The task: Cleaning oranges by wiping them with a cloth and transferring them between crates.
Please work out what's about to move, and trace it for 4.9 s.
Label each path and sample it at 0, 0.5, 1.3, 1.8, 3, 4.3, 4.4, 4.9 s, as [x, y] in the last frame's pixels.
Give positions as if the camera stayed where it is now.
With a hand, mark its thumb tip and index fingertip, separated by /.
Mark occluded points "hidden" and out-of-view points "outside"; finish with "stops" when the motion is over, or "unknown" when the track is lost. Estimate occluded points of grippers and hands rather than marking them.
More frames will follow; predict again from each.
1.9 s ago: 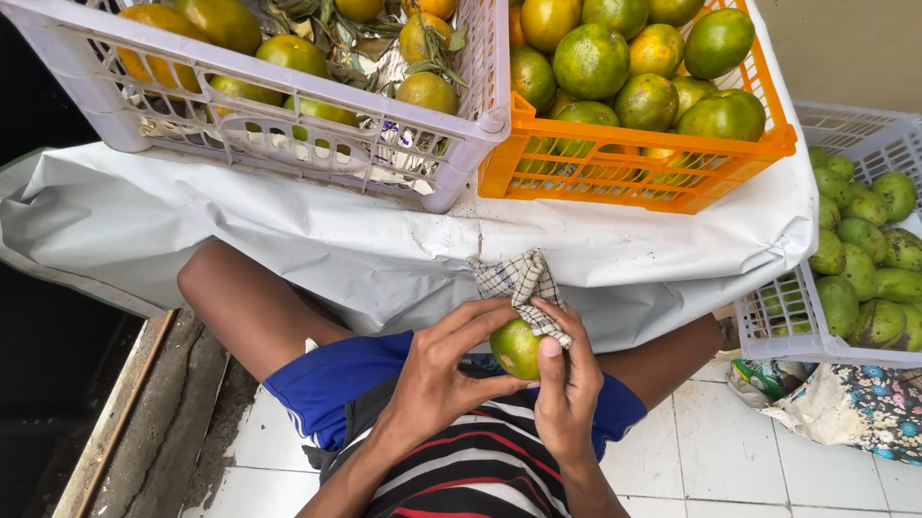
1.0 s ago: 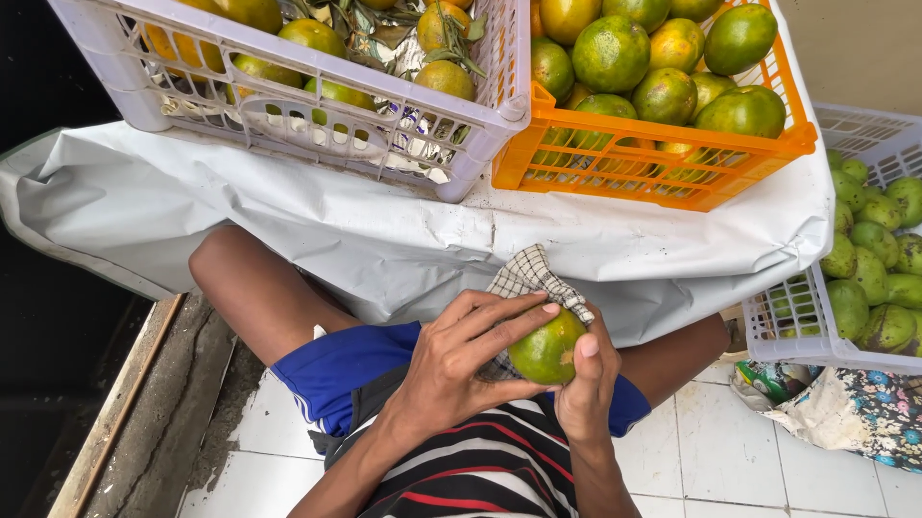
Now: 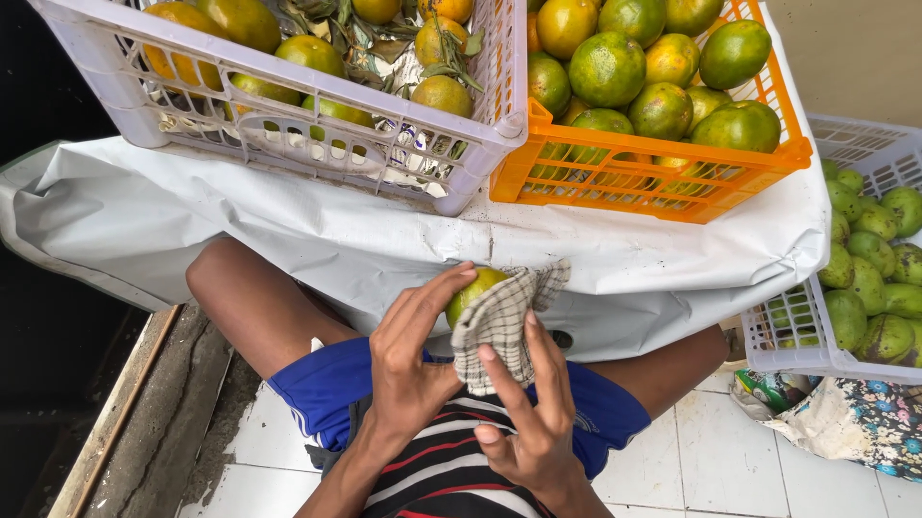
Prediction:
checkered cloth: [501, 319] [547, 313] [540, 293] [529, 334] [493, 329] [503, 327] [504, 323] [503, 320]
green-yellow orange: [477, 298] [493, 315] [536, 363] [500, 319] hidden hidden [506, 376] [492, 343]
left hand: [495, 328]/[473, 276] [514, 360]/[473, 285] [539, 411]/[536, 320] [511, 361]/[490, 279] [479, 369]/[447, 249] [509, 385]/[494, 324] [521, 399]/[501, 347] [461, 363]/[487, 305]
right hand: [485, 431]/[484, 352] [504, 417]/[538, 342] [490, 386]/[568, 309] [484, 430]/[526, 365] [485, 433]/[479, 356] [498, 429]/[496, 344] [531, 404]/[515, 323] [487, 417]/[478, 347]

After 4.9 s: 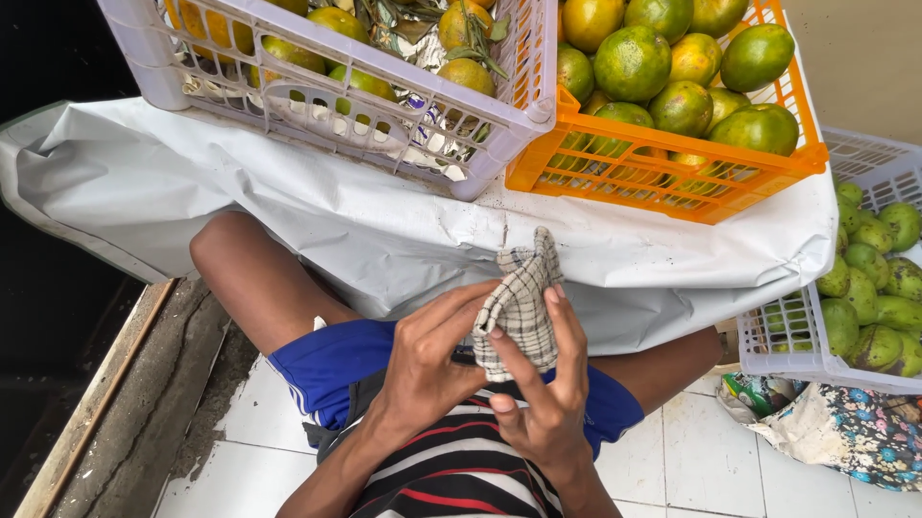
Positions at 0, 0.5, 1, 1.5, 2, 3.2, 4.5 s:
checkered cloth: [520, 308] [529, 318] [530, 277] [538, 270] [542, 293] [545, 296] [531, 268]
green-yellow orange: [510, 330] [498, 297] [520, 328] [534, 337] [544, 356] [549, 362] [532, 335]
left hand: [474, 349]/[505, 293] [511, 341]/[492, 269] [532, 379]/[515, 280] [522, 360]/[536, 301] [545, 400]/[530, 324] [543, 412]/[538, 321] [541, 384]/[525, 299]
right hand: [501, 403]/[493, 334] [520, 407]/[526, 331] [574, 381]/[560, 301] [500, 384]/[571, 293] [496, 372]/[556, 308] [595, 394]/[553, 311] [611, 339]/[561, 284]

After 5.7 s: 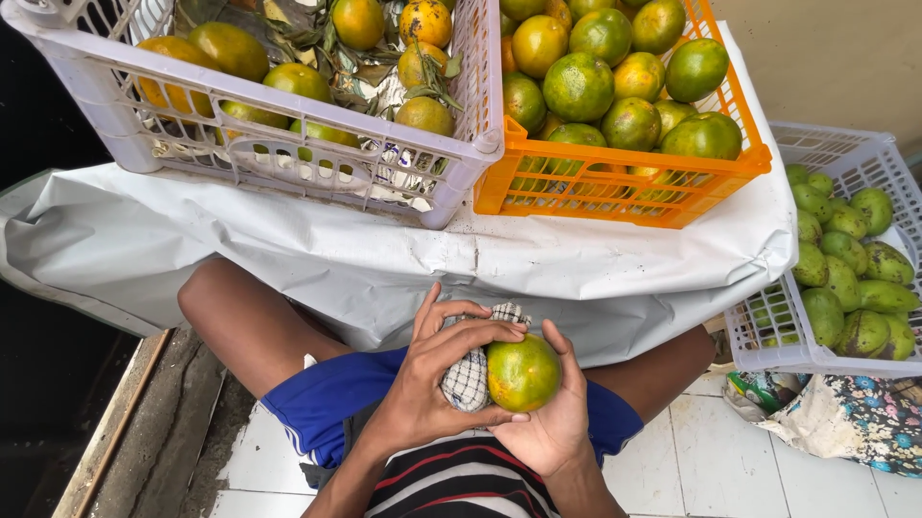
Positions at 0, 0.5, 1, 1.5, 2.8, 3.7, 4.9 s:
checkered cloth: [473, 363] [473, 375] [498, 288] [528, 361] [483, 347] [494, 298] [505, 312]
green-yellow orange: [523, 373] [524, 370] [511, 340] [507, 341] [465, 323] [508, 358] [489, 351]
left hand: [520, 409]/[516, 337] [522, 410]/[514, 332] [511, 365]/[502, 317] [505, 376]/[503, 307] [482, 360]/[458, 295] [517, 391]/[494, 320] [512, 376]/[479, 313]
right hand: [547, 324]/[516, 324] [563, 367]/[495, 335] [543, 366]/[514, 315] [492, 419]/[512, 377] [492, 432]/[502, 356] [511, 385]/[519, 318] [538, 394]/[520, 314]

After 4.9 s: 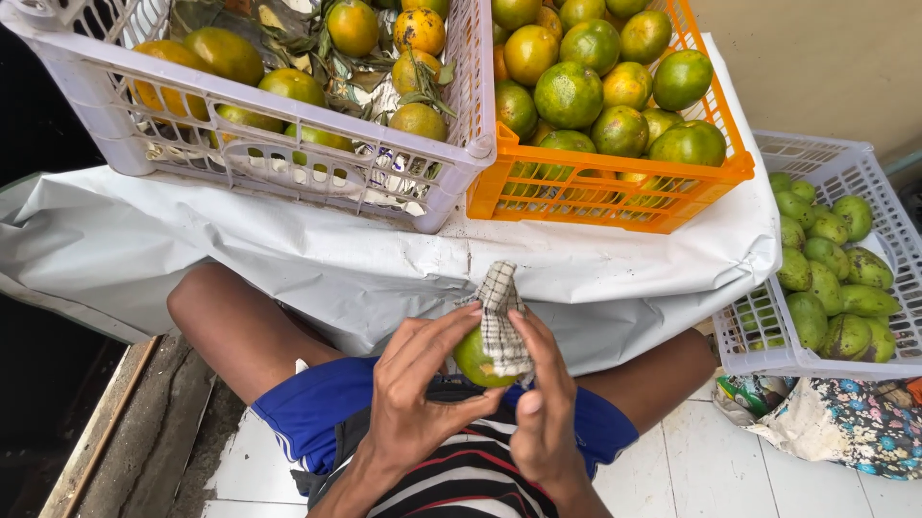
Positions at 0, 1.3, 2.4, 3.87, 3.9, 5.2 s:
checkered cloth: [501, 317] [488, 348] [513, 346] [501, 321] stops
green-yellow orange: [486, 355] [465, 328] [492, 326] [509, 371] stops
left hand: [509, 381]/[476, 319] [482, 364]/[454, 304] [503, 367]/[480, 302] [509, 409]/[485, 343] [508, 410]/[485, 342] [509, 396]/[504, 350]
right hand: [535, 398]/[516, 319] [489, 441]/[492, 355] [499, 437]/[519, 348] [567, 345]/[510, 321] [565, 341]/[510, 322] [560, 330]/[520, 325]

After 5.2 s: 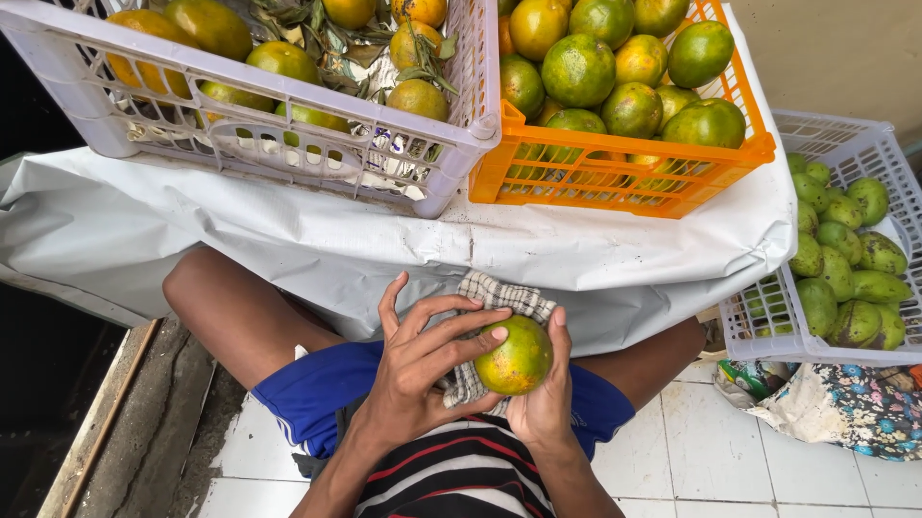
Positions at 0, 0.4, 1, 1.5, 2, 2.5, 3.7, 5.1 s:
checkered cloth: [498, 302] [537, 287] [502, 348] [501, 333] [496, 296] [495, 282] [503, 288] [659, 26]
green-yellow orange: [513, 355] [514, 335] [507, 385] [507, 375] [504, 361] [502, 342] [510, 345] [557, 6]
left hand: [508, 386]/[503, 340] [524, 374]/[493, 311] [508, 414]/[489, 340] [511, 419]/[492, 324] [504, 411]/[486, 325] [504, 389]/[487, 306] [516, 384]/[497, 308] [533, 55]/outside
right hand: [561, 317]/[521, 311] [572, 364]/[560, 305] [563, 412]/[508, 329] [564, 371]/[501, 327] [560, 332]/[509, 293] [549, 328]/[520, 288] [556, 325]/[524, 292] [683, 28]/outside

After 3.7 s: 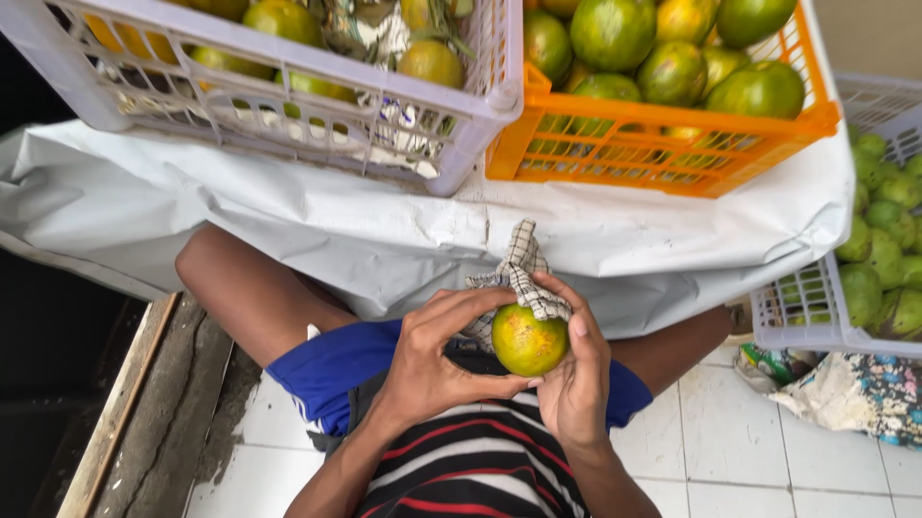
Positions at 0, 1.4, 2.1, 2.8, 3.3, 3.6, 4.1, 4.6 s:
checkered cloth: [521, 276] outside outside outside outside outside stops
green-yellow orange: [529, 338] outside outside outside outside hidden hidden hidden
large olive-green orange: [209, 4] [209, 4] [209, 4] [209, 4] hidden hidden hidden [274, 10]
left hand: [534, 380]/[515, 300] [558, 14]/outside outside [338, 20]/outside [327, 56]/[318, 28] [327, 64]/[307, 28] [352, 60]/[308, 12] [389, 50]/outside
right hand: [579, 318]/[543, 280] outside outside outside outside outside outside outside

